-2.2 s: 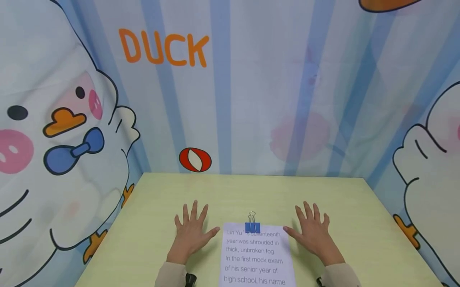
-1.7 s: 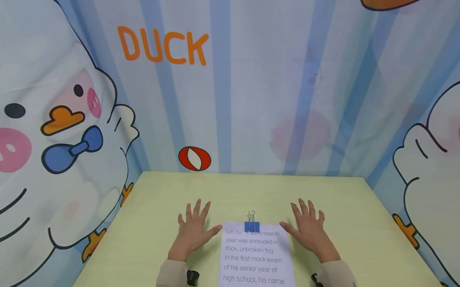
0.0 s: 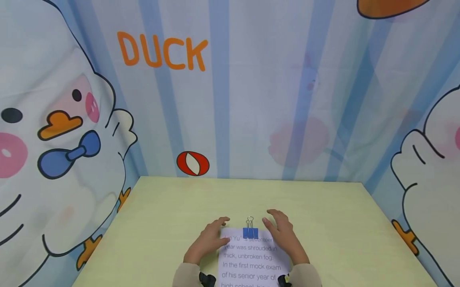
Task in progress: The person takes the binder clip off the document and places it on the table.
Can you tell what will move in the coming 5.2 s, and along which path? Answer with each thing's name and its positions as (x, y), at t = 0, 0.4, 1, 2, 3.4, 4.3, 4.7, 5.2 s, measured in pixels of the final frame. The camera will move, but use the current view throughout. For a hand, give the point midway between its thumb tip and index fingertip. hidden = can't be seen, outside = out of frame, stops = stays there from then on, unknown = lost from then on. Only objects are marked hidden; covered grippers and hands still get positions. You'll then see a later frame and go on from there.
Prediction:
right hand: (262, 209) (258, 210) (251, 214) (248, 214) (246, 213) (247, 212) (249, 209) (251, 206)

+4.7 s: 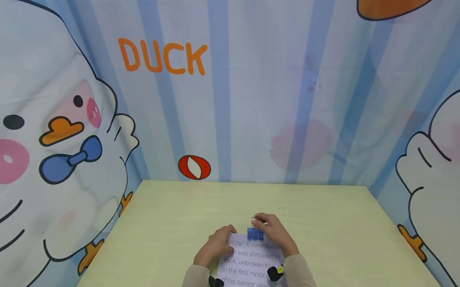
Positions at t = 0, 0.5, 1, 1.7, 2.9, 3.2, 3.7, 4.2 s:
blue binder clip: (255, 234) (257, 230) (259, 228) (262, 230) (279, 235) (284, 236) (291, 237) (300, 240)
right hand: (250, 213) (253, 210) (254, 208) (257, 209) (272, 212) (277, 213) (283, 214) (292, 217)

